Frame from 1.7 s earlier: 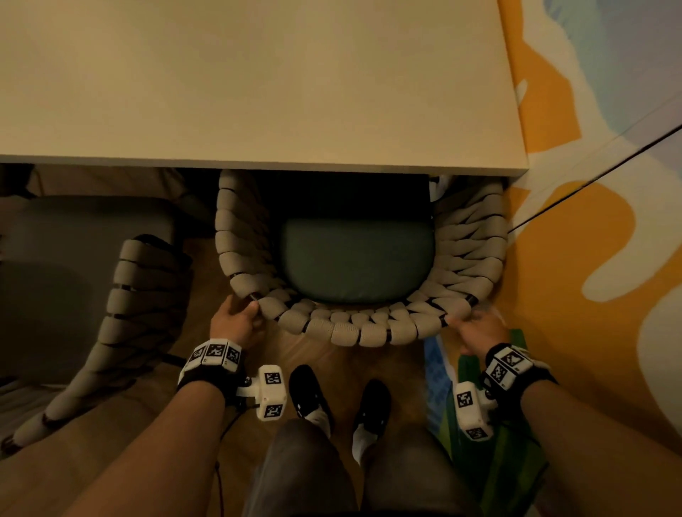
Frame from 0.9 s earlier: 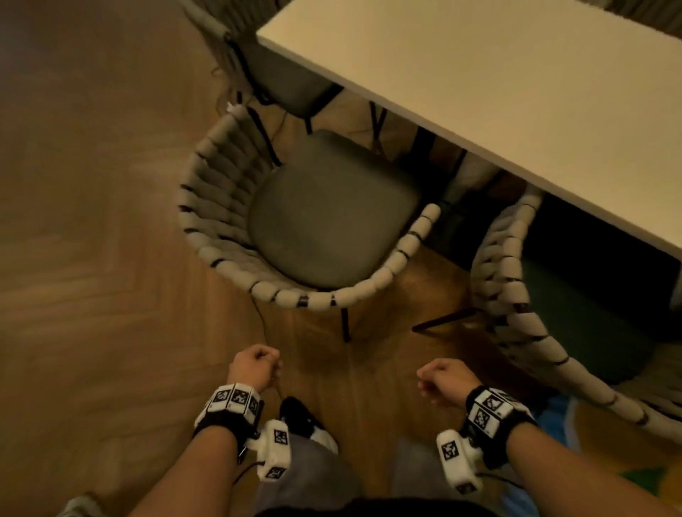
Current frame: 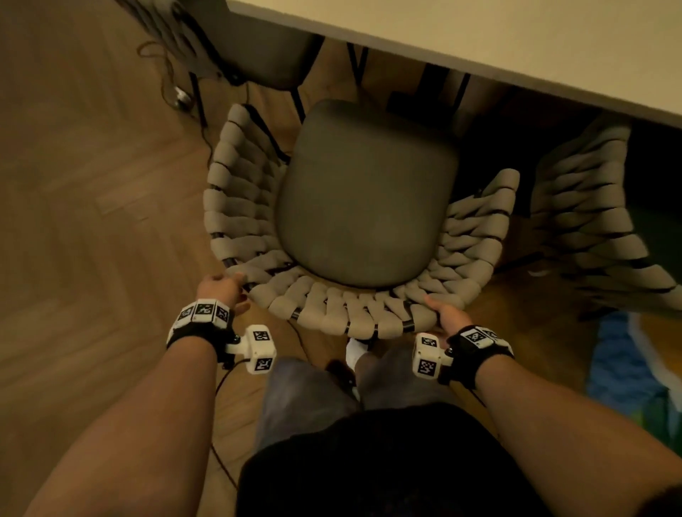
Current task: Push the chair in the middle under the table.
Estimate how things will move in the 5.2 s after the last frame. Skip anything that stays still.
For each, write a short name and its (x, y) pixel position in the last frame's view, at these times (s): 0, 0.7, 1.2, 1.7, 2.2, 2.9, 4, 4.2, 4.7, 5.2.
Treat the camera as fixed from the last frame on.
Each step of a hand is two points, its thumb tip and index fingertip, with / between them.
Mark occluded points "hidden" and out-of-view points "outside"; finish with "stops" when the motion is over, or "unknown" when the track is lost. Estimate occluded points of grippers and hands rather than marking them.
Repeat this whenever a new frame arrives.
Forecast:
woven armchair with grey seat: (360, 219) (352, 221) (372, 217) (405, 197) (413, 175) (421, 170) (428, 167) stops
left hand: (244, 275)/(231, 276) (256, 259)/(256, 266) (271, 257)/(271, 256) (326, 223)/(321, 225) (348, 193)/(330, 188) (474, 266)/(466, 229) (394, 229)/(386, 206) (391, 228)/(386, 210) (494, 247)/(499, 213) (510, 248)/(537, 215)
right hand: (416, 294)/(423, 309) (410, 298)/(414, 305) (448, 302)/(455, 300) (489, 261)/(493, 267) (500, 222)/(510, 241) (505, 245)/(513, 211) (490, 241)/(500, 230) (491, 238)/(502, 229) (616, 242)/(628, 237) (619, 244)/(625, 237)

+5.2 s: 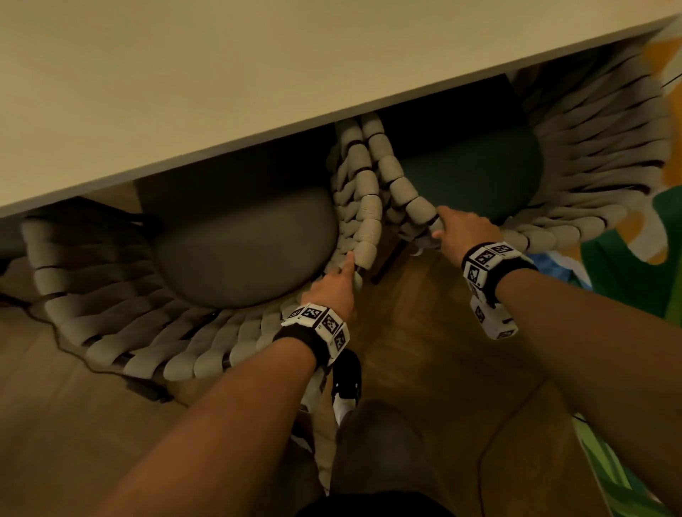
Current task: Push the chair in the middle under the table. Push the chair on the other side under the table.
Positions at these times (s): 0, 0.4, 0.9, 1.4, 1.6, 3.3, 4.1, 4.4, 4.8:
woven armchair with grey seat: (229, 256) (236, 258) outside stops
woven armchair with grey seat: outside outside outside outside outside outside outside outside (3, 185)
left hand: (348, 300)/(352, 249) (218, 340)/(221, 343) outside unknown
right hand: (433, 231)/(436, 218) (311, 287)/(312, 283) (104, 443)/(109, 438) unknown

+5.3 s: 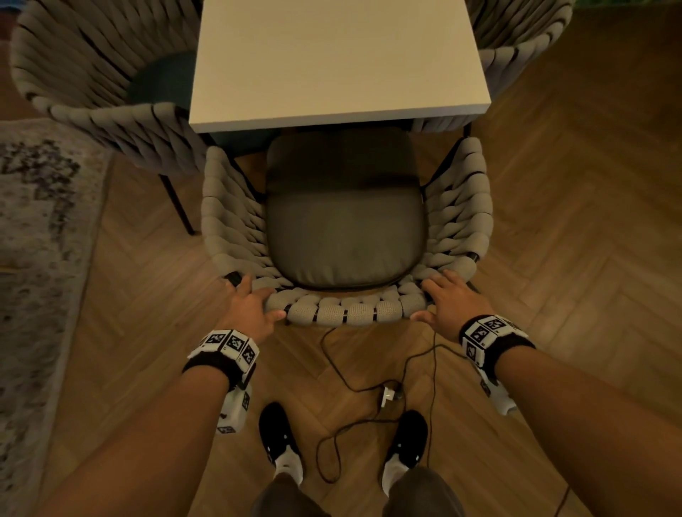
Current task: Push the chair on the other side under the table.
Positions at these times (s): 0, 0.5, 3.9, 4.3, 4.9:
woven armchair with grey seat: (346, 224) (346, 225) (183, 127) stops
woven armchair with green seat: (133, 91) (133, 91) (133, 91) (133, 91) (144, 74)
right hand: (409, 312)/(420, 285) (409, 313)/(421, 289) outside (12, 107)/(11, 114) (51, 96)/(64, 119)

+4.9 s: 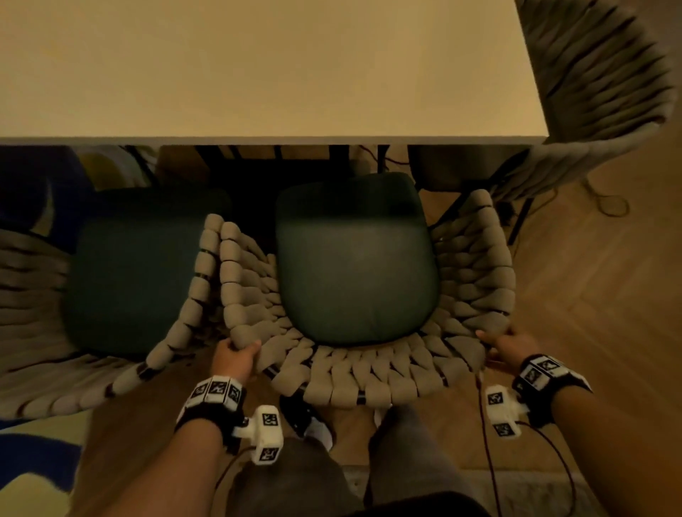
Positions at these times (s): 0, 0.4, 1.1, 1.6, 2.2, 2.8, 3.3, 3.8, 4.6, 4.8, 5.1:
woven armchair with green seat: (362, 286) (364, 285) (340, 258) (336, 239) (334, 236) (336, 233) (348, 227) stops
woven armchair with green seat: (117, 293) (117, 293) (117, 293) (117, 293) (117, 293) (117, 293) (117, 293) (117, 293) (111, 283) (110, 286) (103, 288)
left hand: (259, 343)/(241, 342) (275, 331)/(251, 335) (241, 283)/(225, 271) (238, 235)/(221, 237) (245, 264)/(241, 267) (253, 281)/(237, 271) (228, 343)/(231, 342) (64, 477)/(56, 477) outside outside outside
right hand: (472, 332)/(484, 327) (457, 329)/(467, 333) (427, 304)/(433, 298) (410, 261)/(416, 262) (431, 263)/(430, 263) (425, 268)/(428, 265) (393, 321)/(390, 322) (228, 380)/(222, 384) (122, 333)/(159, 342) stops

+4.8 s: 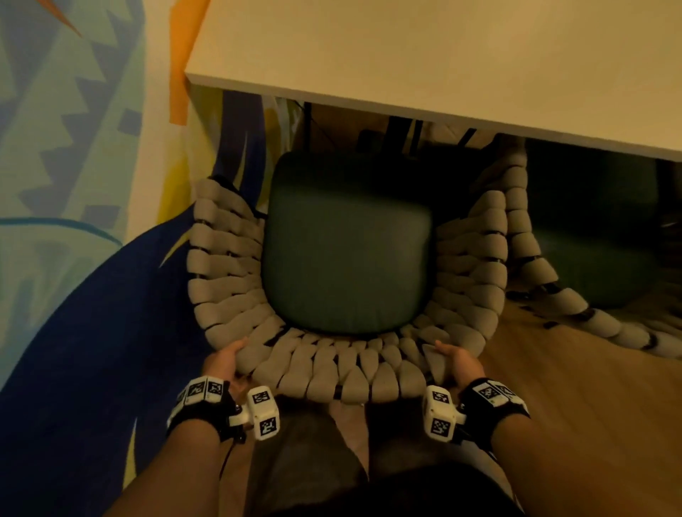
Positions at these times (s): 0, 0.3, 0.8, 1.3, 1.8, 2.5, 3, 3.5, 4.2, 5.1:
woven armchair with green seat: (597, 245) (597, 245) (597, 245) (597, 245) (597, 245) (597, 245) (597, 245) (607, 253) (592, 253) (585, 254)
woven armchair with green seat: (347, 269) (343, 271) (343, 267) (339, 222) (340, 211) (342, 209) (340, 203) (347, 204) (359, 205) (359, 205)
left hand: (251, 336)/(248, 339) (257, 338)/(254, 338) (244, 326)/(233, 321) (245, 262)/(242, 261) (247, 236)/(243, 238) (286, 277)/(278, 250) (286, 277)/(279, 249) (453, 276)/(444, 237) (556, 293)/(557, 263) (574, 298)/(548, 270)
right hand: (431, 342)/(437, 350) (430, 338)/(440, 351) (429, 335)/(436, 326) (409, 278)/(411, 275) (413, 255)/(424, 268) (388, 286)/(402, 259) (404, 285)/(413, 257) (568, 319)/(572, 289) (629, 340)/(620, 326) outside

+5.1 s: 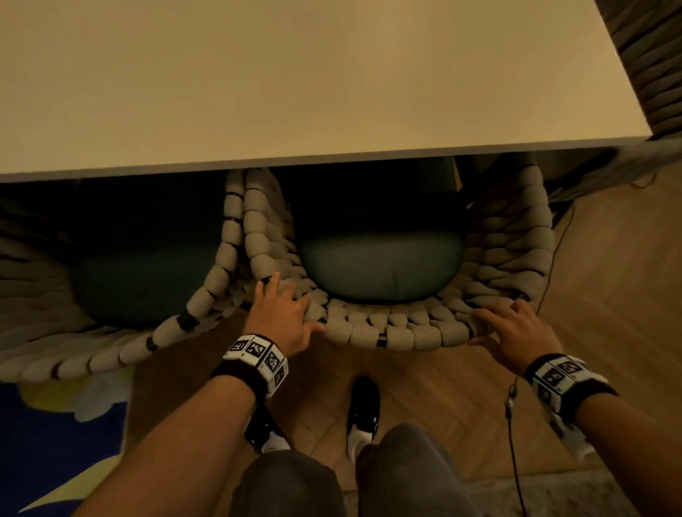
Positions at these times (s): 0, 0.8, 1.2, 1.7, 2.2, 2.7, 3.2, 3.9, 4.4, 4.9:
woven armchair with grey seat: (645, 107) (645, 107) (645, 107) (645, 107) (645, 107) (645, 107) (645, 107) (651, 78) (628, 84) (621, 86)
woven armchair with green seat: (392, 254) (389, 244) (389, 244) (389, 244) (392, 251) (385, 256) (379, 265) stops
woven armchair with green seat: (128, 272) (127, 263) (129, 257) (134, 263) (134, 263) (134, 263) (134, 263) hidden hidden hidden
left hand: (322, 321)/(309, 293) (90, 367)/(97, 366) (72, 354)/(80, 357) (129, 343)/(91, 330) (321, 315)/(296, 320) (322, 314)/(301, 318) (374, 261)/(344, 246) outside (664, 156)/(644, 146) (655, 155)/(636, 141)
right hand: (477, 364)/(477, 331) (214, 317)/(208, 301) (170, 317)/(172, 294) (319, 316)/(322, 296) (546, 267)/(543, 264) (527, 264)/(533, 259) (568, 245)/(568, 244) outside outside outside

